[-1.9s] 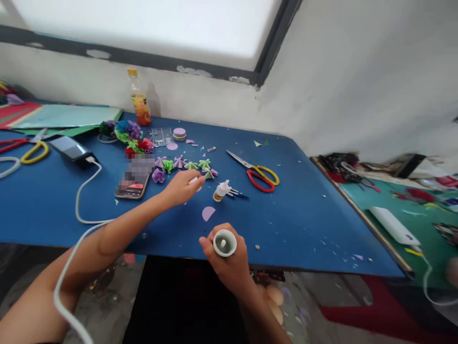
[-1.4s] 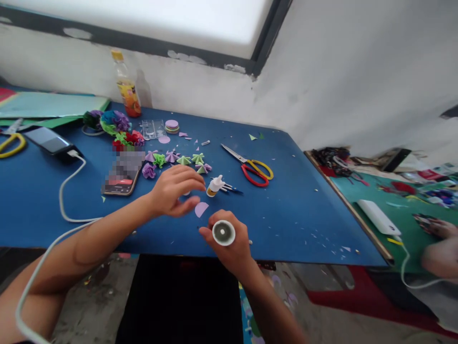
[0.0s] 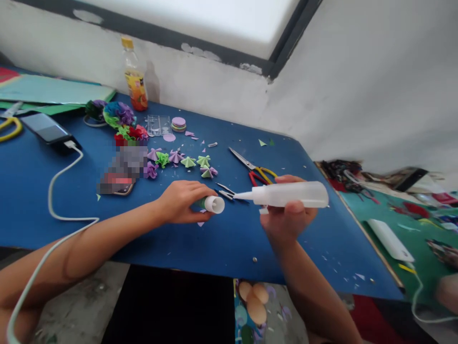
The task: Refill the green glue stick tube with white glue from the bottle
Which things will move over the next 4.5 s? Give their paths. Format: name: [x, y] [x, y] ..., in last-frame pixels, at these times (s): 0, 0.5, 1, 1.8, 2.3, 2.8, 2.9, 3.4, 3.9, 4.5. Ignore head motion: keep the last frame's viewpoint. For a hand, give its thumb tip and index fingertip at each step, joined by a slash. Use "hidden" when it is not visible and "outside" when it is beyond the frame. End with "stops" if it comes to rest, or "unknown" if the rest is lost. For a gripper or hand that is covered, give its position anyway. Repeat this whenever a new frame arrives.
green glue stick tube: [210, 204] [208, 206] [208, 207] [209, 213] [211, 213] [212, 214] [212, 214] [212, 214] [210, 206] [207, 206]
white squeeze bottle of glue: [288, 195] [259, 195] [262, 196] [270, 201] [270, 201] [270, 201] [269, 200] [269, 201] [267, 189] [259, 190]
left hand: [212, 209]/[215, 197] [214, 214]/[217, 196] [215, 213]/[218, 197] [218, 218]/[221, 202] [218, 219]/[221, 202] [220, 221]/[222, 204] [220, 222]/[222, 204] [219, 222]/[222, 204] [219, 219]/[213, 200] [176, 154]/[181, 133]
right hand: [290, 196]/[272, 184] [261, 200]/[250, 185] [264, 204]/[250, 186] [270, 209]/[252, 197] unknown

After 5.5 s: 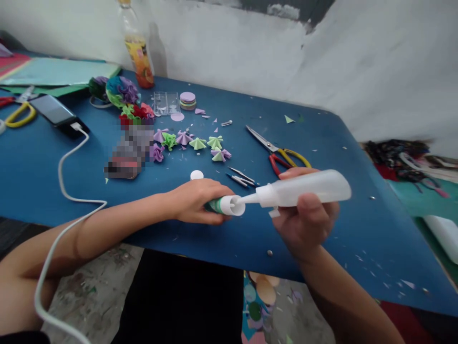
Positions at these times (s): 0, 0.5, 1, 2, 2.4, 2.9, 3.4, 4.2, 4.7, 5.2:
white squeeze bottle of glue: [303, 189] [305, 198] stops
right hand: [300, 188]/[287, 179] [299, 199]/[280, 188] [297, 195]/[281, 185] [301, 198]/[277, 192] [299, 197]/[275, 194] [300, 198]/[275, 197] [298, 198]/[278, 194] [300, 201]/[276, 193] [299, 200]/[277, 194] [299, 199]/[278, 190]

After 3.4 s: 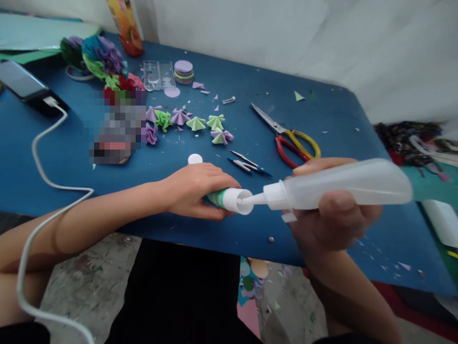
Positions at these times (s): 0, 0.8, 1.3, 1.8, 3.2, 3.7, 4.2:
white squeeze bottle of glue: [336, 186] [337, 186] [338, 186] [340, 186] [349, 186] [346, 186] [345, 185]
left hand: [229, 207]/[239, 195] [231, 210]/[239, 196] [231, 209]/[239, 195] [231, 208]/[239, 196] [231, 211]/[236, 197] [232, 221]/[244, 200] [233, 221]/[244, 200]
right hand: [325, 184]/[295, 178] [329, 187]/[294, 178] [328, 187]/[296, 179] [329, 185]/[299, 174] [349, 190]/[305, 180] [338, 190]/[294, 180] [336, 185]/[298, 179]

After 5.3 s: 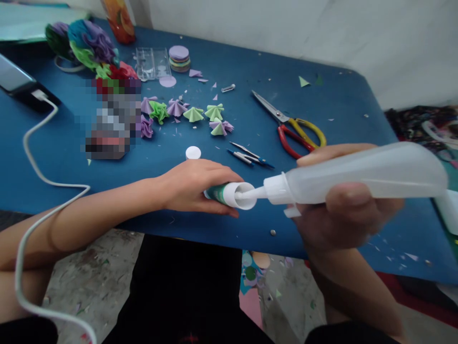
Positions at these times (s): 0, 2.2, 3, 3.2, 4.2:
green glue stick tube: [232, 195] [229, 192] [227, 186] [223, 182] [225, 168]
white squeeze bottle of glue: [355, 177] hidden hidden [396, 179] [338, 148]
left hand: [235, 213]/[243, 189] [234, 203]/[243, 183] [224, 196]/[245, 182] [222, 196]/[243, 180] [239, 182]/[240, 163]

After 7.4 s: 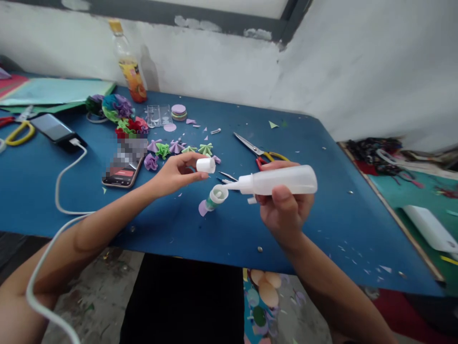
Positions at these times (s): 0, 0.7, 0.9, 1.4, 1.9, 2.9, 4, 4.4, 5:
white squeeze bottle of glue: [276, 181] [257, 171] [247, 170] [241, 176] [242, 177] [242, 178] [237, 181] [234, 184] [240, 178]
white glue stick cap: [205, 165] [204, 168] [205, 171] [206, 172] [207, 172] [208, 173] [202, 174] stops
left hand: [209, 175]/[209, 163] [208, 182]/[210, 169] [208, 182]/[212, 166] [208, 183]/[212, 171] [209, 183]/[207, 170] [208, 176]/[212, 172] [203, 162]/[201, 184] [203, 164]/[195, 189] [201, 164]/[203, 188]
right hand: [274, 186]/[266, 171] [243, 173]/[248, 158] [235, 172]/[241, 160] [228, 180]/[236, 167] [227, 181]/[236, 167] [229, 182]/[236, 168] [221, 185]/[229, 169] [217, 188]/[227, 173] [227, 182]/[235, 167]

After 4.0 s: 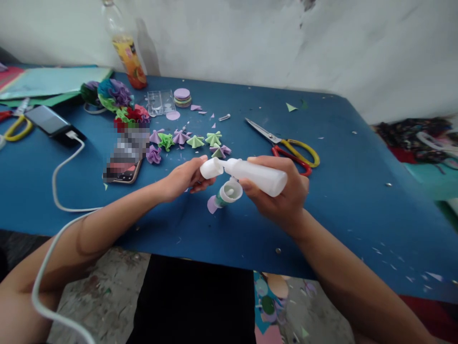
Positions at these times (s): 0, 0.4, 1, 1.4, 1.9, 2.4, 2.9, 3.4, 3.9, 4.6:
white squeeze bottle of glue: [256, 176] [253, 180] [260, 172] [263, 163] [262, 168] [262, 169] [264, 169] [266, 171] [264, 173] [261, 177]
white glue stick cap: [211, 168] [208, 170] [212, 169] [219, 168] [205, 160] [213, 164] [213, 163] [216, 161] [212, 164] [208, 167]
left hand: [212, 154]/[210, 180] [212, 156]/[203, 186] [209, 156]/[212, 184] [211, 160]/[219, 164] [220, 171]/[212, 157] [223, 175]/[213, 156] [222, 174]/[214, 159] [212, 154]/[219, 170] [211, 149]/[211, 182] [209, 144]/[204, 185]
right hand: [235, 181]/[245, 162] [231, 185]/[244, 166] [243, 178]/[254, 158] [253, 167]/[257, 152] [245, 175]/[254, 155] [245, 174]/[254, 155] [244, 173]/[254, 156] [246, 175]/[258, 155] [244, 178]/[253, 157] [240, 182]/[249, 162]

